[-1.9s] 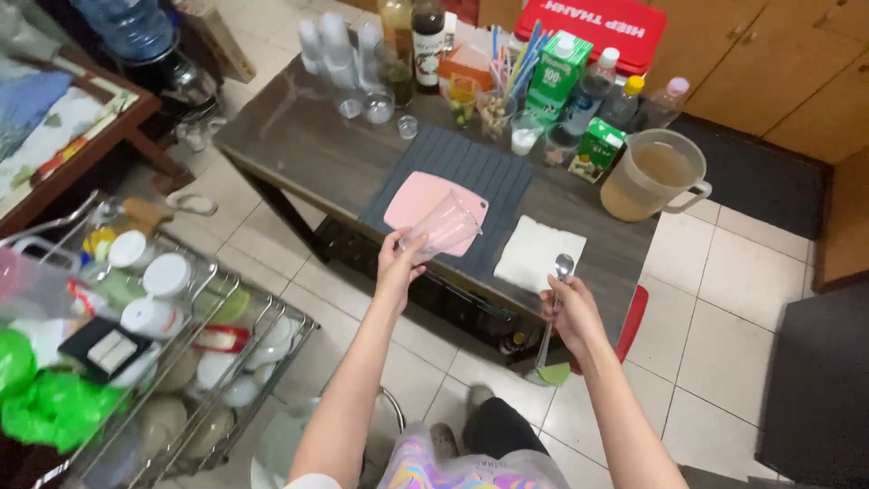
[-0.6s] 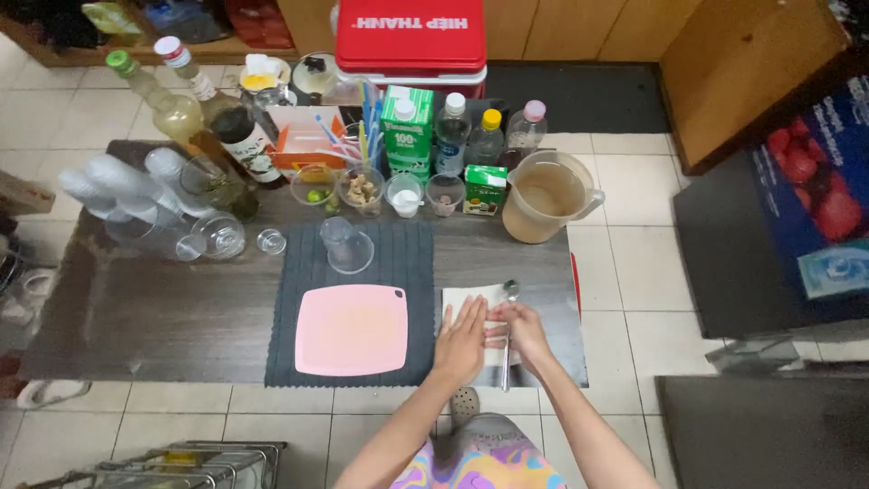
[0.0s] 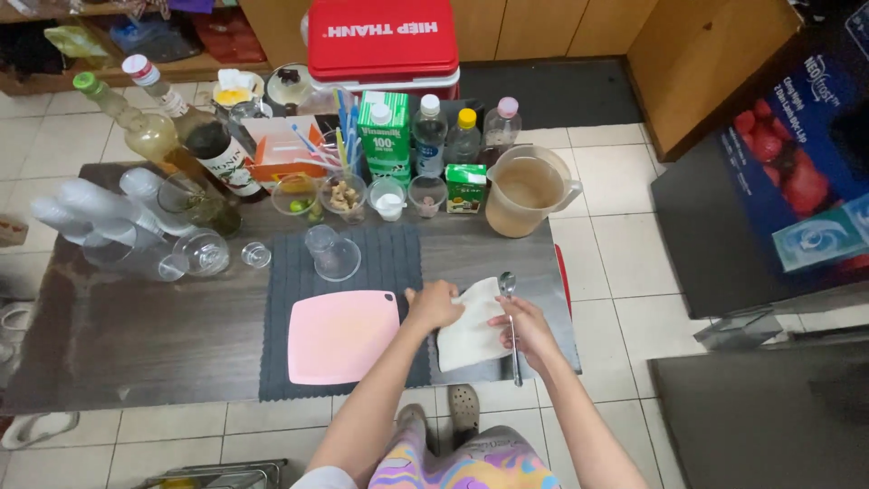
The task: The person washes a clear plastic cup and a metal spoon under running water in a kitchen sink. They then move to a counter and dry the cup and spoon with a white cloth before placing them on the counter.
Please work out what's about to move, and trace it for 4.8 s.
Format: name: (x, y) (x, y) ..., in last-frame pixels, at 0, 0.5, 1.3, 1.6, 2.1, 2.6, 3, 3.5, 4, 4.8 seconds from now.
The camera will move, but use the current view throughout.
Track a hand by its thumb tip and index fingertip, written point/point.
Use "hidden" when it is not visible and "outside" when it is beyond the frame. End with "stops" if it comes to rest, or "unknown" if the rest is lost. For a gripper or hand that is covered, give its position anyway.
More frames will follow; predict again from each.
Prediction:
long metal spoon: (513, 329) (486, 315) (436, 291) (437, 284) (471, 288) (503, 252) (436, 232) (451, 246) (460, 248) (447, 219)
white cloth: (472, 326) (476, 250) (406, 231) (409, 249) (422, 276) (448, 226) (382, 196) (437, 204) (440, 207) (444, 233)
left hand: (465, 304)/(455, 305) (480, 273)/(462, 232) (401, 225)/(408, 213) (401, 245)/(407, 235) (429, 269)/(432, 268) (426, 229)/(438, 226) (383, 198)/(385, 182) (425, 199)/(422, 178) (437, 199)/(432, 180) (447, 233)/(437, 203)
right hand: (500, 300)/(494, 300) (475, 259)/(458, 249) (456, 296)/(448, 311) (457, 296)/(461, 320) (508, 297)/(495, 295) (542, 270)/(523, 282) (466, 256)/(467, 286) (464, 254)/(463, 280) (468, 255)/(470, 285) (458, 246)/(460, 237)

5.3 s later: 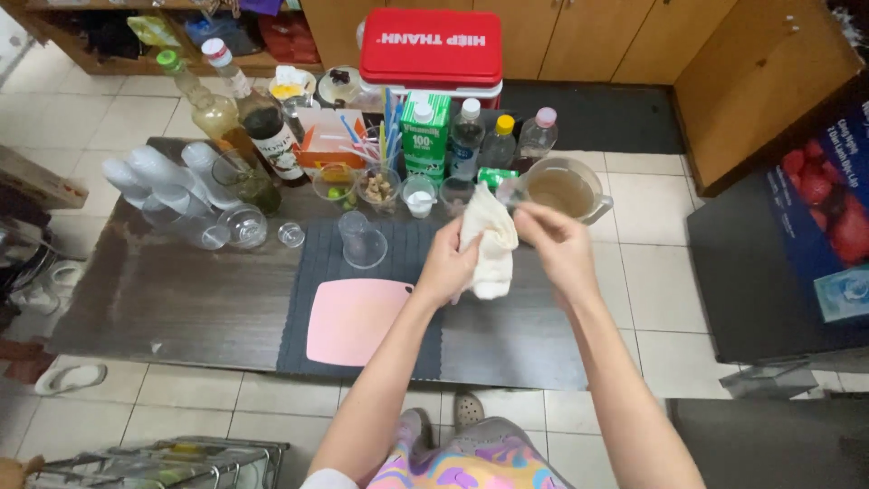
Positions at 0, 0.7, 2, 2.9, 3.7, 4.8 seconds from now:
long metal spoon: (505, 206) (507, 213) (214, 125) stops
white cloth: (489, 242) (478, 253) (237, 243) (300, 220) (297, 206) (303, 223)
left hand: (482, 233)/(487, 219) (475, 250)/(475, 247) (220, 226)/(236, 222) (306, 226)/(308, 226) (316, 214)/(306, 219) (273, 193)/(305, 204)
right hand: (519, 215)/(521, 207) (497, 209)/(483, 212) (378, 128)/(382, 114) (316, 231)/(333, 218) (321, 224)/(344, 222) (289, 244)/(303, 207)

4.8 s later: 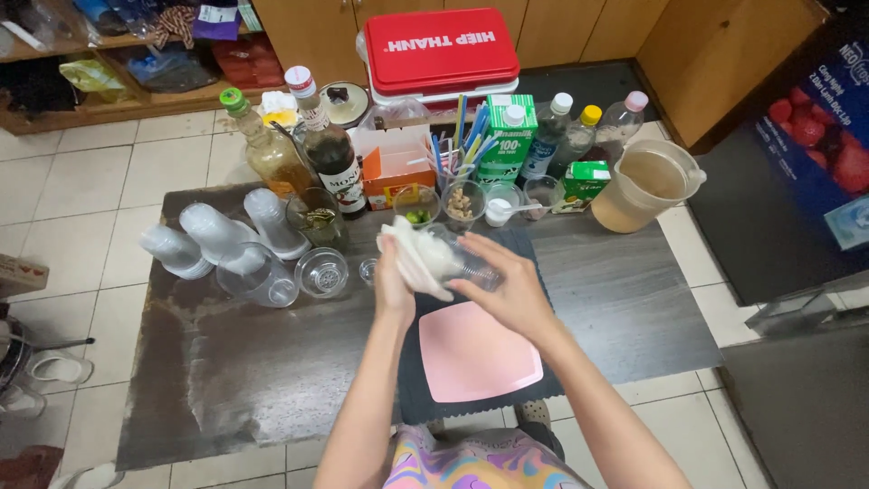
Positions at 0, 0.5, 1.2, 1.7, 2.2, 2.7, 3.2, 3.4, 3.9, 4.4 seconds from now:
clear plastic cup: (464, 262) (470, 270) (472, 263) (498, 247) (523, 250) (481, 245) (493, 255) (482, 259) (465, 302) (472, 298)
white cloth: (422, 258) (425, 248) (428, 256) (459, 256) (457, 247) (435, 247) (438, 247) (441, 258) (447, 269) (444, 262)
left hand: (390, 231)/(412, 236) (436, 237)/(433, 259) (424, 240)/(438, 259) (483, 281)/(466, 277) (471, 255)/(465, 232) (434, 230)/(440, 243) (364, 217)/(434, 211) (427, 221)/(449, 234) (451, 236)/(440, 275) (413, 213)/(438, 261)
right hand: (450, 286)/(456, 242) (488, 236)/(476, 238) (475, 253)/(486, 229) (531, 215)/(533, 223) (513, 239)/(530, 231) (492, 241)/(506, 217) (489, 274)/(494, 248) (482, 270)/(488, 248) (484, 235)/(478, 236) (502, 224)/(495, 252)

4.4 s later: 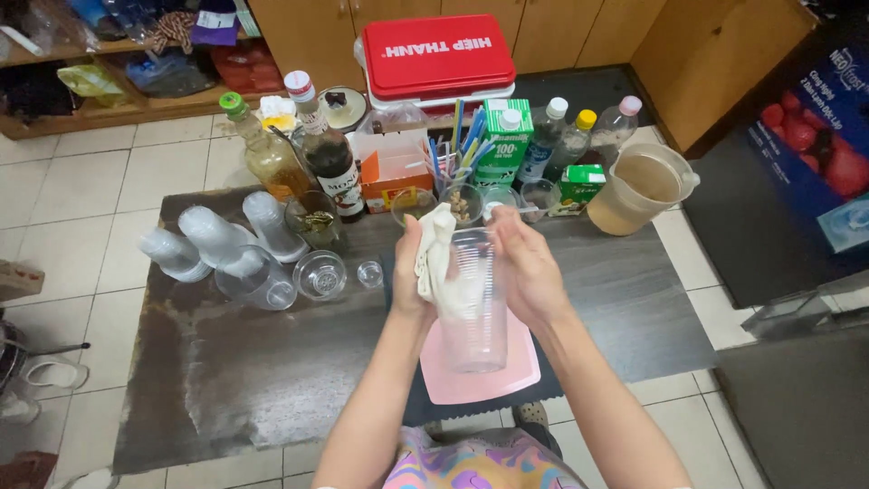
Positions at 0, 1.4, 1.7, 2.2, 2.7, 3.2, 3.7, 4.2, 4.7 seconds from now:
clear plastic cup: (471, 299) (484, 289) (475, 299) (479, 298) (481, 303) (493, 240) (514, 236) (513, 244) (500, 275)
white cloth: (443, 264) (458, 260) (454, 263) (460, 262) (458, 263) (444, 254) (434, 231) (503, 261) (514, 266)
left hand: (412, 215)/(437, 263) (430, 209)/(460, 235) (440, 204)/(462, 254) (450, 208)/(465, 252) (480, 237)/(474, 259) (433, 224)/(436, 234) (428, 237)/(429, 217) (503, 295)/(513, 295) (511, 292)/(523, 288)
right hand: (500, 225)/(493, 254) (501, 208)/(500, 255) (471, 228)/(474, 257) (471, 238)/(478, 260) (478, 246)/(481, 259) (575, 222)/(543, 193) (572, 203)/(545, 211) (556, 186)/(513, 206) (529, 207)/(519, 203)

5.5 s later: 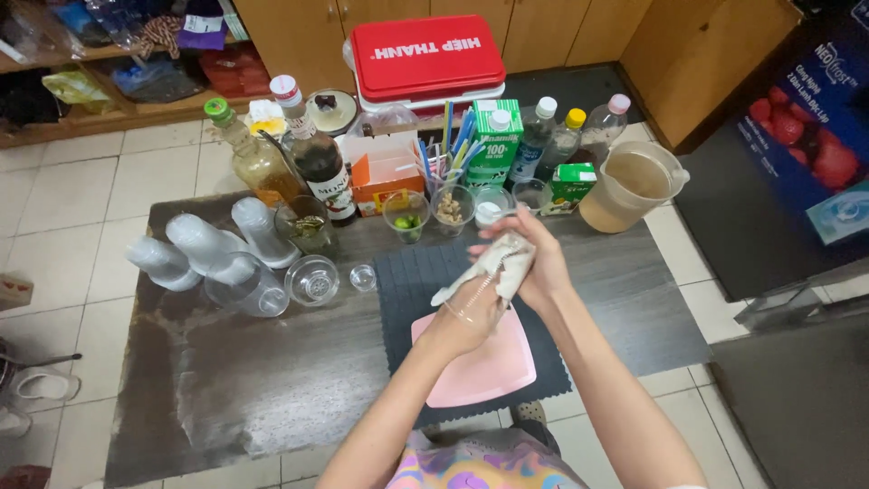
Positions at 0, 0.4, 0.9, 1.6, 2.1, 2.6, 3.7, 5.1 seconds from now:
clear plastic cup: (489, 281) (485, 297) (490, 285) (494, 282) (474, 300) (456, 285) (478, 250) (470, 266)
white cloth: (498, 269) (499, 289) (503, 274) (499, 250) (475, 270) (455, 254) (479, 241) (480, 248)
left hand: (509, 294)/(507, 297) (518, 290)/(520, 288) (505, 293)/(510, 277) (494, 283)/(491, 234) (477, 267)/(463, 239) (416, 218)/(423, 192) (507, 285)/(497, 242) (481, 308)/(491, 276)
right hand: (517, 211)/(493, 223) (506, 226)/(500, 242) (500, 222)/(496, 229) (531, 194)/(489, 193) (535, 215)/(489, 203) (449, 239)/(467, 216) (508, 243)/(507, 229) (473, 215)/(481, 214)

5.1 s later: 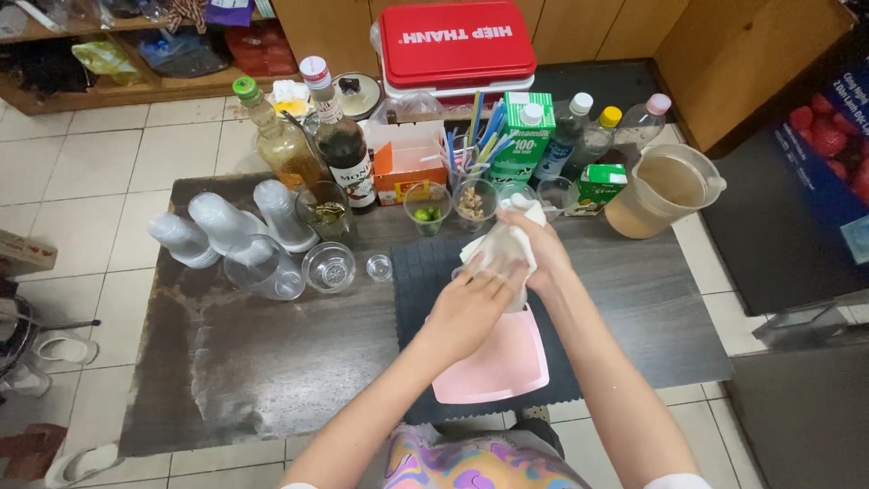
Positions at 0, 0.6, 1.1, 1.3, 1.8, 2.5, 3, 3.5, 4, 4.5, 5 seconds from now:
clear plastic cup: (494, 265) (475, 265) (489, 268) (496, 279) (494, 264) (494, 270) (420, 231) (470, 227) (513, 236) (517, 244) (504, 261)
white cloth: (505, 247) (550, 246) (497, 250) (504, 250) (513, 252) (500, 250) (507, 280) (453, 304) (501, 339) (509, 272) (516, 252)
left hand: (503, 309)/(515, 277) (439, 267)/(478, 235) (527, 303)/(523, 260) (526, 316)/(529, 266) (463, 260)/(498, 241) (519, 312)/(533, 277) (374, 240)/(417, 225) (433, 246)/(457, 228) (515, 319)/(490, 248) (520, 309)/(521, 269) (534, 346)/(534, 248)
right hand: (501, 213)/(508, 213) (587, 199)/(569, 204) (480, 217)/(517, 207) (504, 215)/(516, 217) (535, 221)/(540, 218) (523, 213)/(522, 211) (540, 237)/(523, 234) (463, 319)/(480, 269) (550, 221)/(521, 233) (537, 221)/(512, 225) (555, 223)/(538, 212)

